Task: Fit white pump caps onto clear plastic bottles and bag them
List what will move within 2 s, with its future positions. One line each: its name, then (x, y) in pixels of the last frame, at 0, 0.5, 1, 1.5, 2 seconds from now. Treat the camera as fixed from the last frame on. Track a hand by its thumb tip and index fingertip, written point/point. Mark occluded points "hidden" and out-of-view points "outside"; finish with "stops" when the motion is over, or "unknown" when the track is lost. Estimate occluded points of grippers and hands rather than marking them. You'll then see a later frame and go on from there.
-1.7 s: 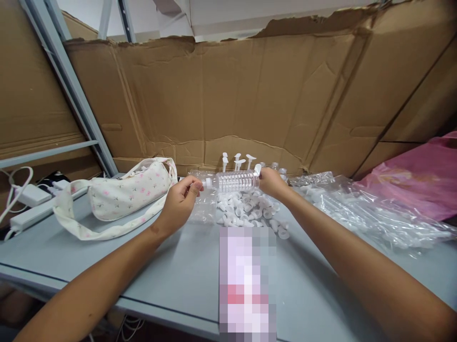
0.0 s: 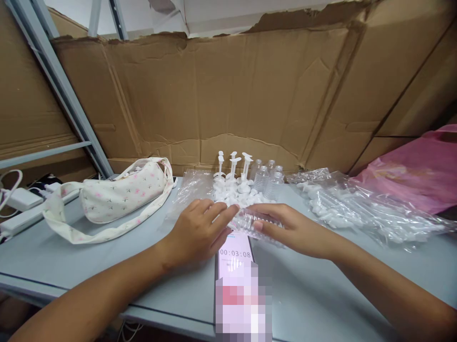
left hand: (230, 227)/(235, 210) (233, 237)/(220, 232) (238, 219)/(228, 252) (228, 211)/(226, 229) (226, 210)/(224, 215)
right hand: (250, 223)/(242, 223) (249, 239)/(240, 221) (259, 226)/(240, 230) (257, 225)/(244, 220) (255, 224)/(246, 212)

